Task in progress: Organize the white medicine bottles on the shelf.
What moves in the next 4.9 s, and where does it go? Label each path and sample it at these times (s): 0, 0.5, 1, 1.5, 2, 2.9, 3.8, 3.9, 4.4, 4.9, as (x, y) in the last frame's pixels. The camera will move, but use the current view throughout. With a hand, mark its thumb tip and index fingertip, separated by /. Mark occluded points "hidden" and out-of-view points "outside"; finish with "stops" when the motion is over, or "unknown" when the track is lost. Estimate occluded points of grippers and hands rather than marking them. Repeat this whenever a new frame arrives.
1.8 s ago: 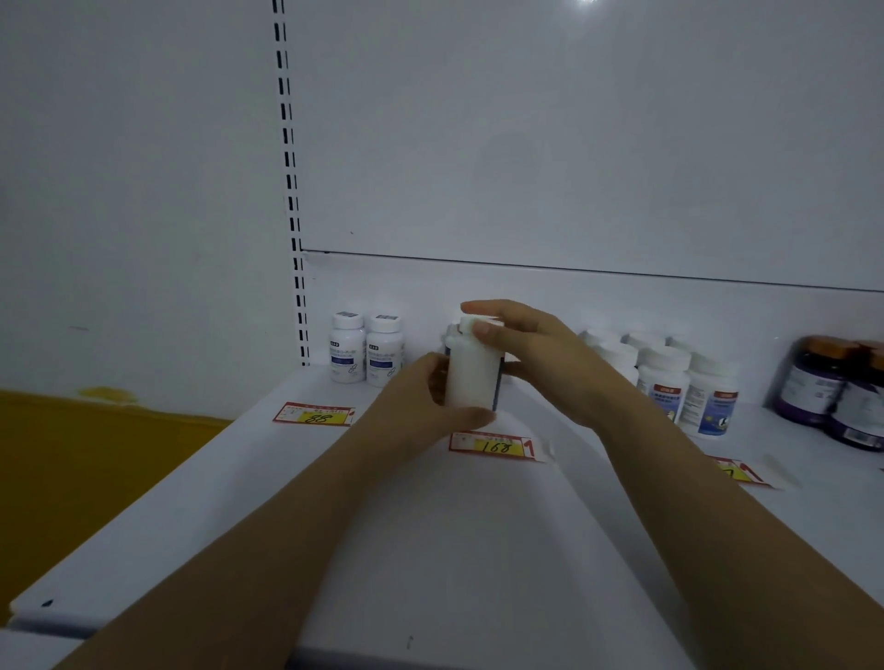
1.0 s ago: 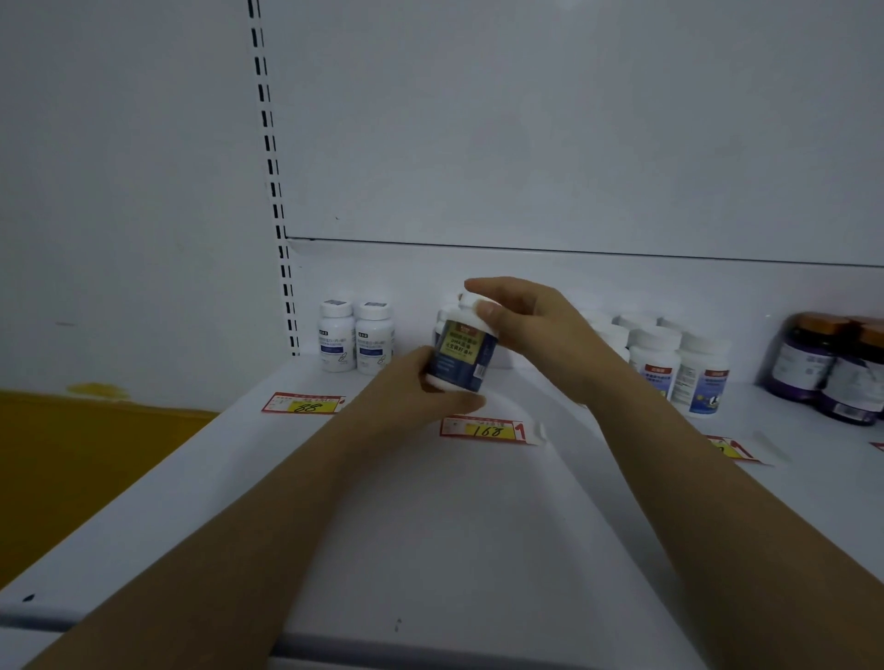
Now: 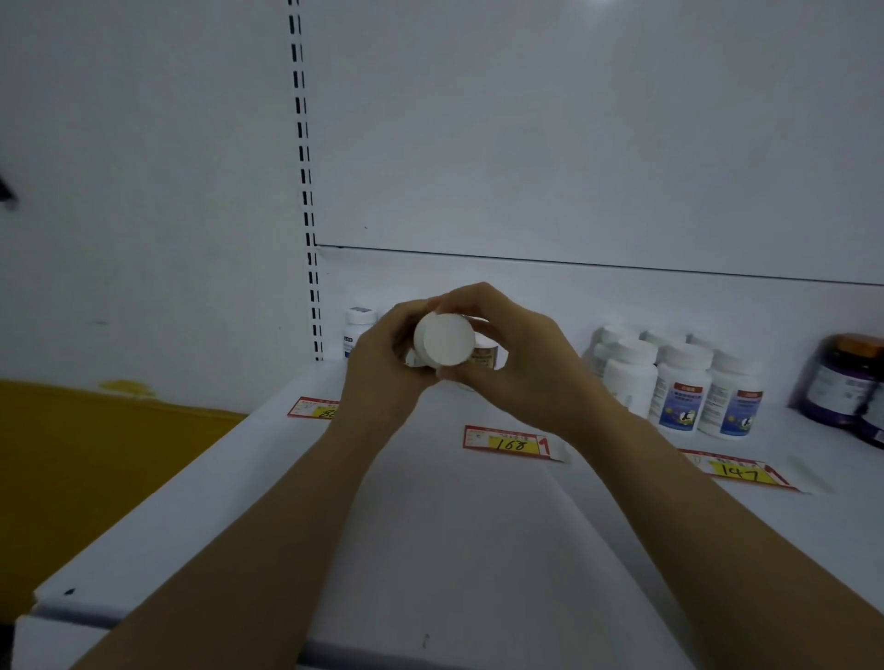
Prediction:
white bottle with navy and yellow label: (443, 341) (489, 369) (486, 362) (521, 342) (516, 354) (517, 371) stops
white bottle with navy and yellow label: (469, 338) (469, 338) (469, 338) (469, 338) (469, 338) (473, 324) (510, 352) (508, 349) (487, 346) (493, 347)
left hand: (449, 368)/(439, 309) (497, 356)/(503, 370) (505, 409)/(491, 369) (522, 467)/(469, 398) (520, 467)/(468, 391) (496, 388)/(464, 345) (518, 405)/(508, 369) (514, 396)/(497, 359) (510, 394)/(466, 340) (512, 394)/(482, 346)
right hand: (437, 364)/(438, 305) (487, 312)/(482, 342) (485, 334)/(488, 314) (510, 323)/(520, 296) (495, 315)/(519, 290) (460, 274)/(472, 266) (510, 303)/(502, 299) (504, 302)/(493, 295) (494, 294)/(491, 285) (505, 297)/(506, 286)

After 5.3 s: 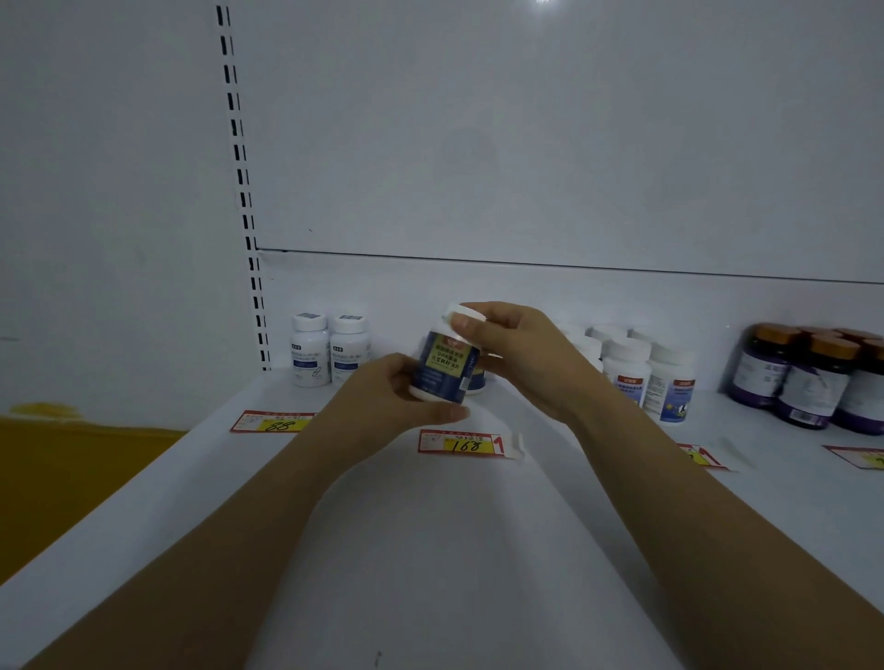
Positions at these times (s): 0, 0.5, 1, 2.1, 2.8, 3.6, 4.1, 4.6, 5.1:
white bottle with navy and yellow label: (449, 358) (420, 336) (447, 331) (439, 373) (427, 357) stops
white bottle with blue and red label: (586, 354) (586, 354) (586, 354) (586, 354) (586, 354) (586, 354) (677, 376) (791, 384) (771, 388)
left hand: (465, 406)/(443, 369) (429, 383)/(411, 329) (455, 373)/(446, 347) (449, 423)/(431, 366) (477, 467)/(424, 395) (706, 472)/(622, 395) (709, 480)/(604, 412) (668, 430)/(625, 389) (666, 413)/(624, 393)
right hand: (453, 316)/(448, 314) (407, 357)/(419, 297) (444, 300)/(443, 294) (431, 326)/(437, 308) (424, 323)/(438, 322) (590, 325)/(579, 303) (572, 339)/(571, 317) (661, 331)/(646, 319) (663, 333)/(637, 314)

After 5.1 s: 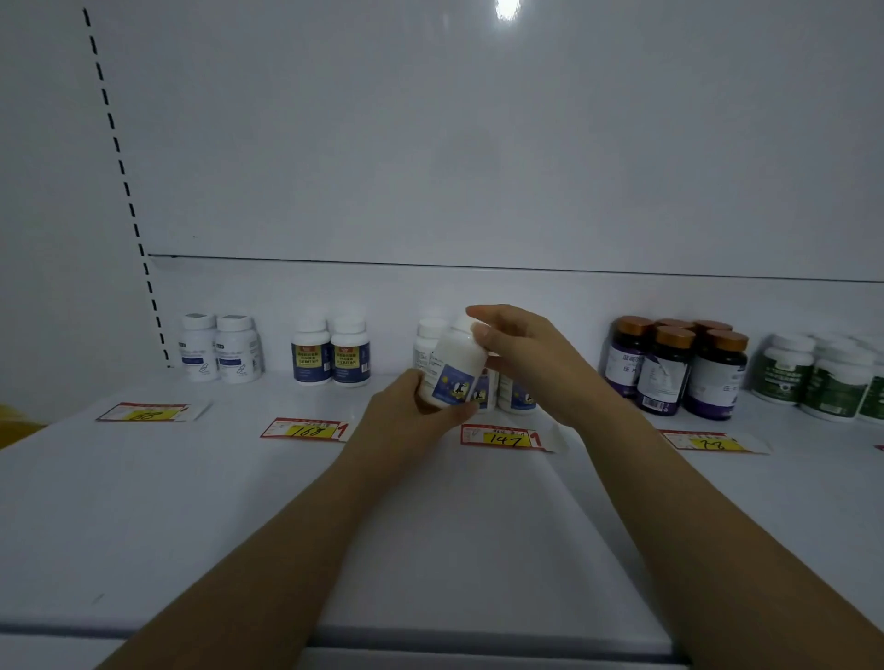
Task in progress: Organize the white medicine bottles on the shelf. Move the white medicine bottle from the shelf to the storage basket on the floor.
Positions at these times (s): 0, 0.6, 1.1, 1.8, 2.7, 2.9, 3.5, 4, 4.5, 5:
white bottle with blue and red label: (454, 365) (484, 360) (536, 367) (23, 390) outside outside outside outside outside outside
left hand: (474, 397)/(450, 380) (493, 411)/(452, 362) (477, 435)/(437, 398) (93, 486)/(61, 448) outside outside outside outside outside outside
right hand: (475, 324)/(464, 308) (469, 311)/(478, 295) (504, 323)/(501, 301) (31, 329)/(65, 285) outside outside outside outside outside outside/(26, 657)

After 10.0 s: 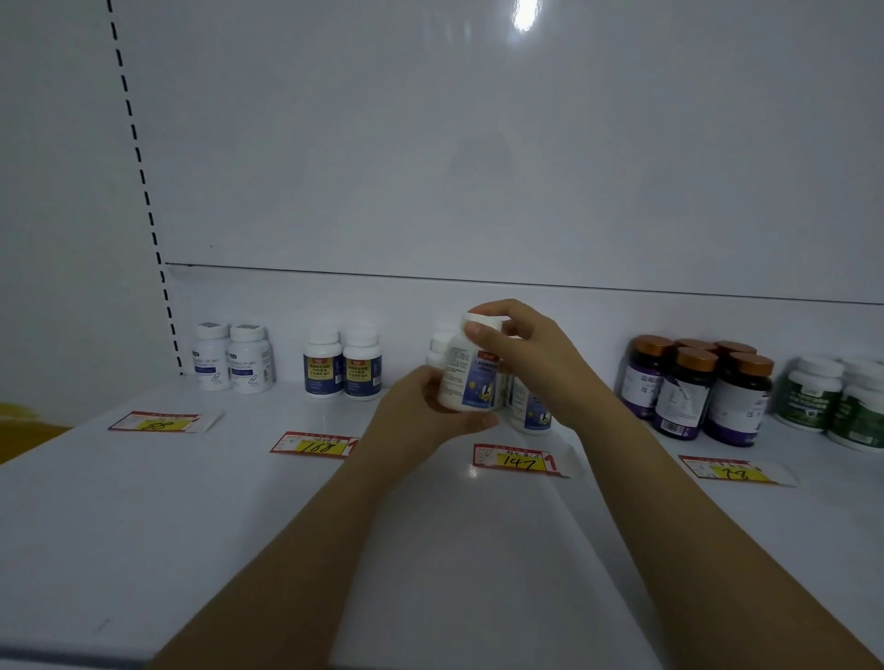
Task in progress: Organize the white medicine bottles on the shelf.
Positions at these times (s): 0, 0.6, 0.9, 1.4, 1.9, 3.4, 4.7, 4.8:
white bottle with blue and red label: (474, 365) (477, 361) (464, 358) (472, 357) (477, 363) (426, 351) (472, 398) (468, 393)
left hand: (495, 411)/(472, 375) (498, 406)/(475, 369) (494, 402)/(455, 361) (495, 401)/(462, 362) (496, 411)/(472, 367) (447, 369)/(415, 323) (496, 399)/(481, 392) (492, 402)/(472, 381)
right hand: (473, 318)/(471, 309) (485, 324)/(477, 306) (469, 326)/(471, 304) (474, 330)/(473, 312) (488, 325)/(479, 310) (416, 359)/(440, 311) (470, 332)/(481, 364) (468, 334)/(474, 348)

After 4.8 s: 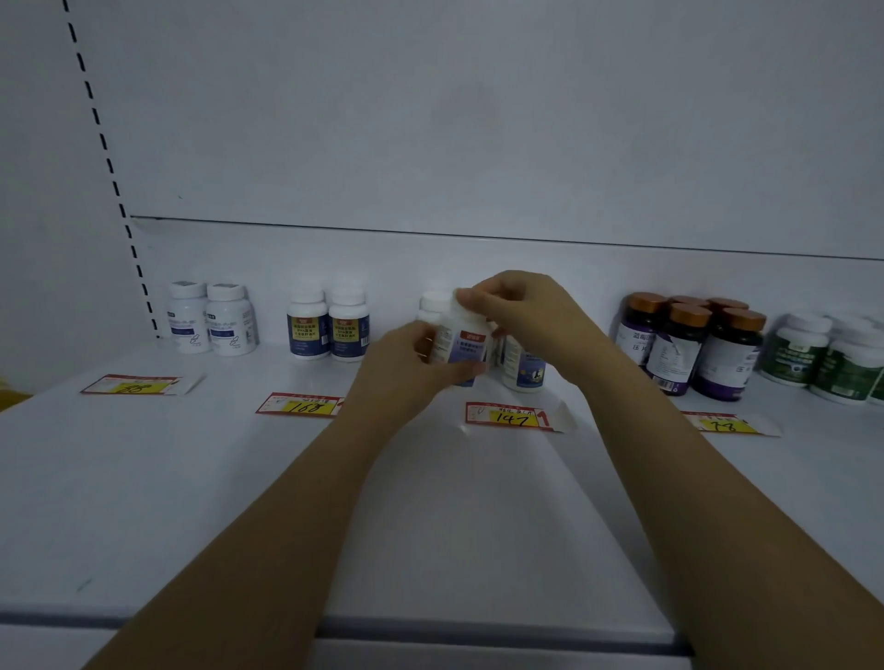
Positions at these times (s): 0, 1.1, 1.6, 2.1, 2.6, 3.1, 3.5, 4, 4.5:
white bottle with blue and red label: (464, 340) (484, 347) stops
white bottle with blue and red label: (524, 362) (526, 350) (521, 302) (483, 329) (484, 320) (492, 316) (484, 311) (481, 303) (482, 304)
left hand: (485, 358)/(464, 337) (492, 420)/(451, 375) (504, 391)/(468, 332) (506, 386)/(493, 349) (506, 380)/(500, 344) (503, 370)/(501, 338) (499, 365)/(477, 326) (499, 357)/(480, 332) (493, 353)/(476, 325)
right hand: (460, 288)/(466, 304) (520, 313)/(517, 302) (507, 243)/(515, 246) (482, 262)/(481, 286) (483, 261)/(486, 268) (497, 264)/(485, 264) (499, 262)/(489, 262) (506, 260)/(498, 246) (495, 258)/(486, 243)

